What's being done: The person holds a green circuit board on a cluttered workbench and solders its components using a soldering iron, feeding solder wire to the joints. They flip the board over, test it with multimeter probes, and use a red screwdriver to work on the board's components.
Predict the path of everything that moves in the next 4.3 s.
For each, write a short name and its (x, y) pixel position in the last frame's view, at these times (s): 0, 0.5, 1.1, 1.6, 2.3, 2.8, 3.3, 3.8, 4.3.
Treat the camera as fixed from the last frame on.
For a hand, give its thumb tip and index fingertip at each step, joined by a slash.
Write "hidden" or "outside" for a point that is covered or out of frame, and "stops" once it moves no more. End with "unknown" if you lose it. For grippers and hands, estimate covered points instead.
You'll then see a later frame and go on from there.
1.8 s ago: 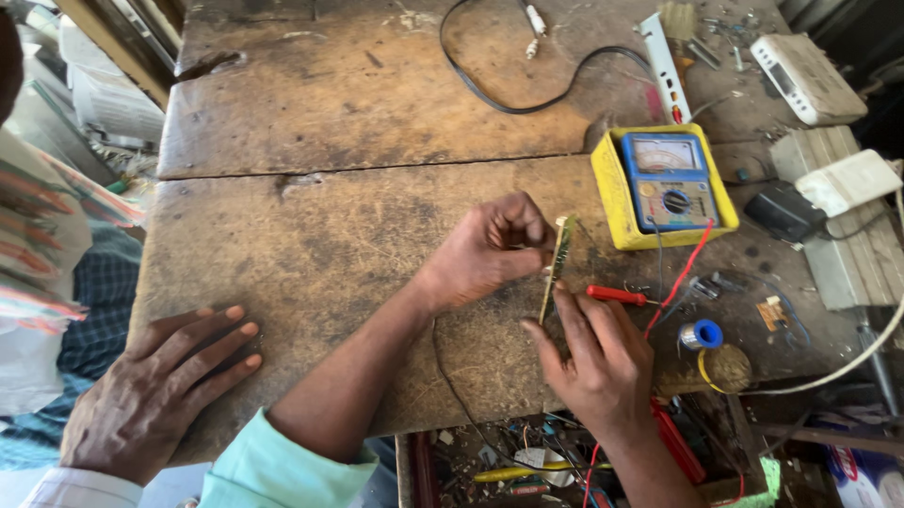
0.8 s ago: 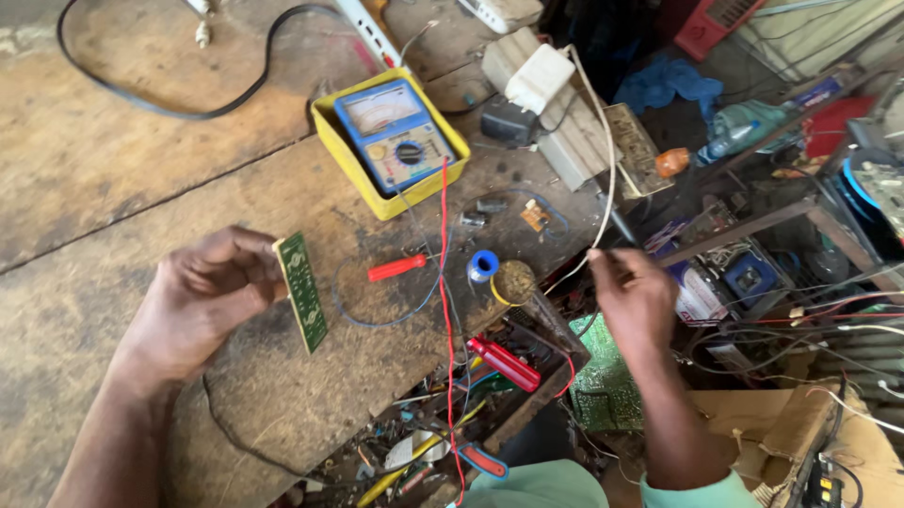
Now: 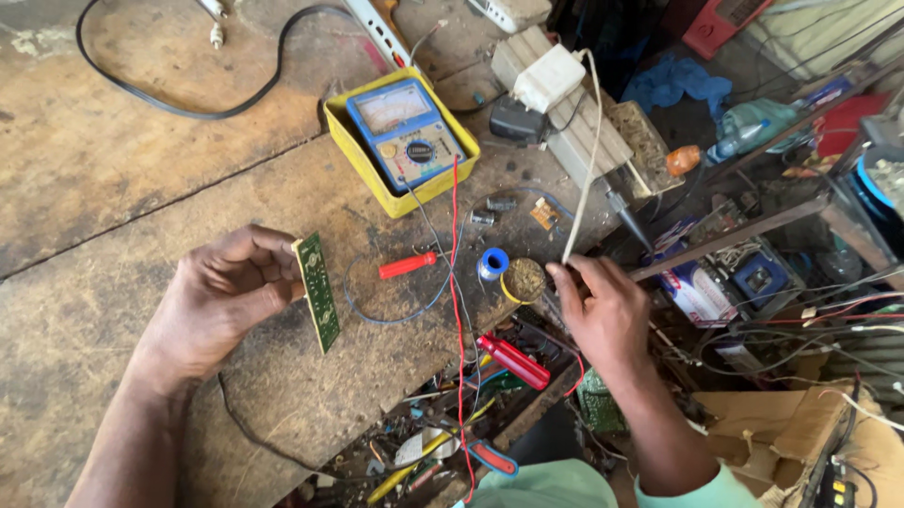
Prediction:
green circuit board: (316, 292) (325, 298) (329, 295) (333, 290) (347, 289) (352, 297) (356, 299) stops
soldering iron with black handle: (626, 214) (625, 212) (722, 242) (615, 380) (526, 272) (491, 281) (483, 282) (485, 277) (486, 266)
white power cable: (581, 209) (565, 192) stops
left hand: (299, 291)/(303, 258) (302, 302)/(313, 265) (310, 293)/(321, 260) (317, 289)/(328, 254) (332, 279)/(350, 245) (339, 289)/(360, 262) (345, 289)/(365, 263) (351, 290)/(370, 264) (353, 292)/(370, 270)
right hand: (554, 267)/(568, 261) (631, 236)/(652, 210) (713, 284)/(725, 272) (669, 306)/(647, 289) (597, 256)/(578, 257) (563, 259)/(548, 264) (555, 258)/(541, 265) (550, 258)/(543, 256) (552, 246)/(548, 242)

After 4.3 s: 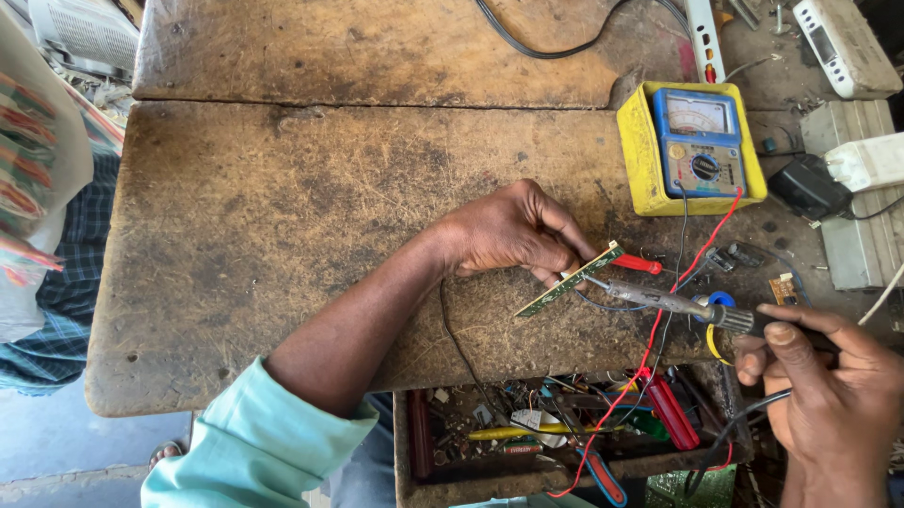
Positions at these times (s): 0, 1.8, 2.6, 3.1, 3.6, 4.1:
green circuit board: (569, 279) (582, 256) (563, 274) (564, 277) stops
soldering iron with black handle: (713, 315) hidden (713, 321) (695, 327) (687, 324) (686, 327)
left hand: (570, 267)/(592, 256) (599, 252)/(591, 242) (576, 268)/(585, 256) (571, 271)/(585, 258) (563, 276)/(590, 260) (565, 276)/(591, 264)

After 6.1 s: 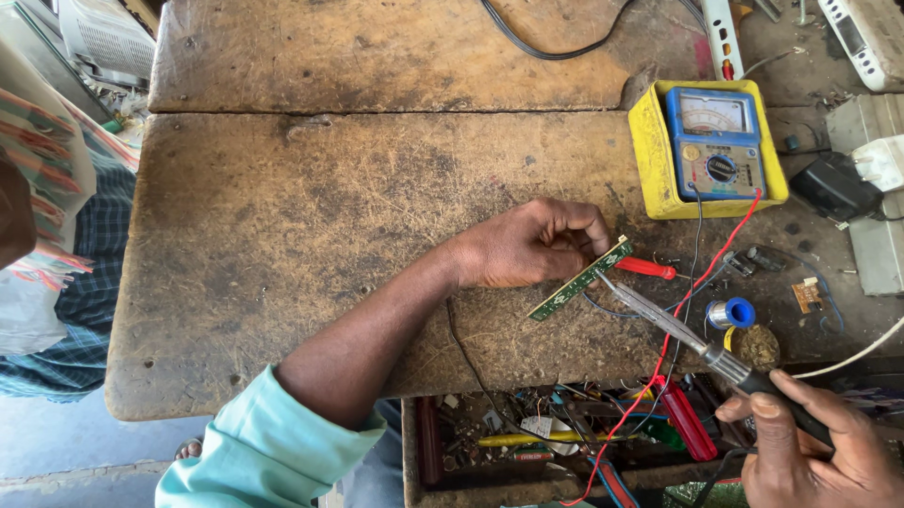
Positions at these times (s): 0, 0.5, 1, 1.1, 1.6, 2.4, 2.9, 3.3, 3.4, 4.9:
green circuit board: (581, 278) (582, 275) (583, 273) (583, 273) (583, 272) (581, 269) (581, 267) (576, 269) (576, 269) (585, 250)
soldering iron with black handle: (713, 356) (705, 366) (700, 368) (700, 369) (696, 368) (690, 361) (733, 350) (791, 382) (806, 399) (850, 378)
left hand: (583, 272)/(601, 265) (586, 267)/(609, 262) (591, 264)/(614, 255) (591, 263)/(613, 255) (591, 262)/(615, 253) (586, 253)/(604, 249) (587, 225)/(591, 219) (558, 210)/(571, 194) (562, 212)/(575, 196) (597, 271)/(597, 203)
right hand: (772, 408)/(781, 378) (739, 421)/(767, 383) (734, 423)/(779, 404) (735, 422)/(779, 403) (724, 434)/(757, 393) (710, 413)/(746, 399) (765, 408)/(779, 406) (811, 443)/(848, 445) (832, 464)/(866, 468) (855, 463)/(860, 469)

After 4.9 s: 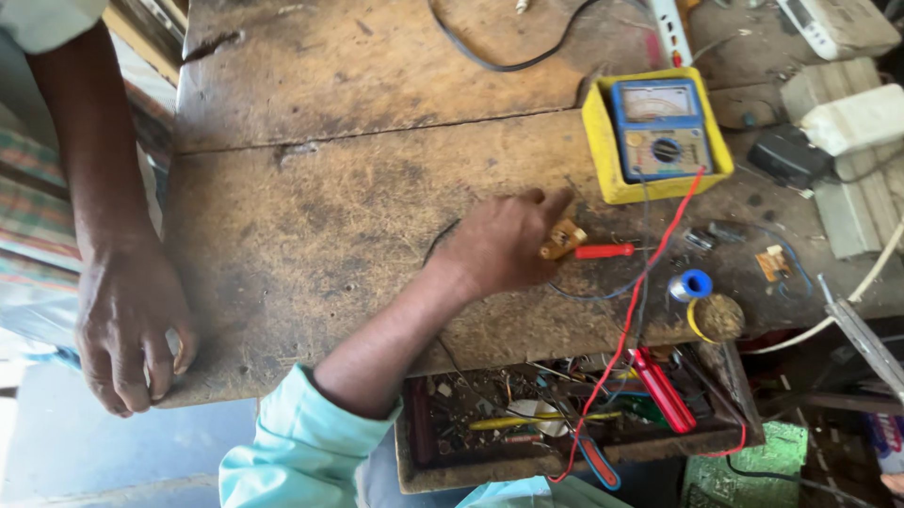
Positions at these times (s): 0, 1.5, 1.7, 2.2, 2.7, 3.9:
green circuit board: (561, 240) (624, 217) (617, 207) (617, 207) (600, 211) (619, 239)
soldering iron with black handle: (873, 353) (731, 232) (724, 231) (716, 239) (724, 236) (730, 314)
left hand: (571, 258)/(566, 195) (592, 250)/(606, 199) (593, 246)/(609, 224) (587, 243)/(605, 229) (577, 240)/(595, 233) (587, 252)/(605, 250)
right hand: (887, 441)/(894, 448) (625, 281)/(664, 273) (608, 272)/(660, 262) (600, 269)/(655, 260) (669, 281)/(681, 259) (788, 342)/(782, 337)

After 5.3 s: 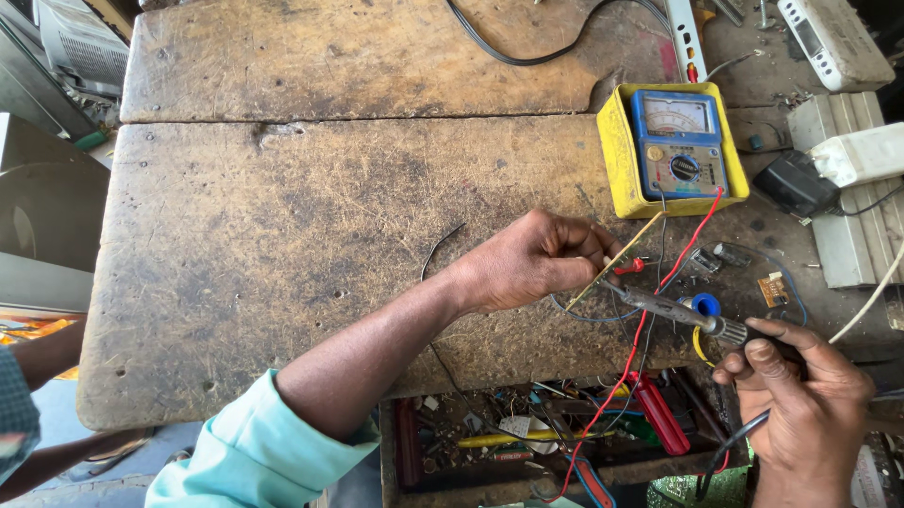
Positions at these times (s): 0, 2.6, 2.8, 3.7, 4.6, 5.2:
green circuit board: (614, 261) hidden hidden (632, 229) (630, 230) (619, 235)
soldering iron with black handle: (715, 326) hidden (712, 297) (714, 314) (711, 319) (713, 324)
left hand: (590, 277)/(588, 285) (562, 238)/(562, 227) (594, 238)/(613, 224) (601, 253)/(619, 247) (602, 254)/(626, 239) (592, 261)/(617, 242)

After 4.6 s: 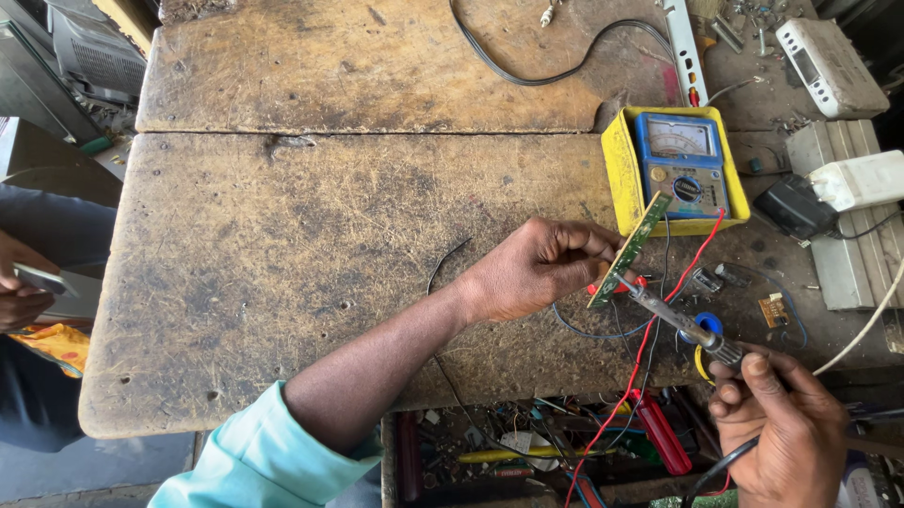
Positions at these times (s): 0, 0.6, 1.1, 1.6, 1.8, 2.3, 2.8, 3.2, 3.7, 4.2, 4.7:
green circuit board: (629, 251) (618, 256) (619, 259) (619, 260) (620, 260) (619, 259) (615, 266) (608, 257) stops
soldering iron with black handle: (709, 341) (711, 347) (724, 351) (727, 349) (725, 351) (732, 355) (723, 354) (713, 353) (714, 358) (710, 359) (708, 366)
left hand: (600, 275)/(624, 260) (590, 282)/(615, 263) (590, 282)/(605, 278) (592, 283)/(606, 282) (593, 284)/(607, 283) (594, 284)/(607, 278) (591, 284)/(591, 283) (587, 272)/(603, 268) (587, 271)/(596, 271) (587, 271)/(600, 271) (588, 274)/(609, 261)
right hand: (757, 363)/(747, 355) (758, 369)/(749, 359) (779, 377)/(771, 377) (776, 379)/(772, 377) (775, 379)/(770, 377) (778, 385)/(779, 381) (768, 382)/(767, 380) (760, 381)/(758, 381) (760, 390)/(763, 393) (756, 400)/(776, 375) (752, 411)/(772, 390)

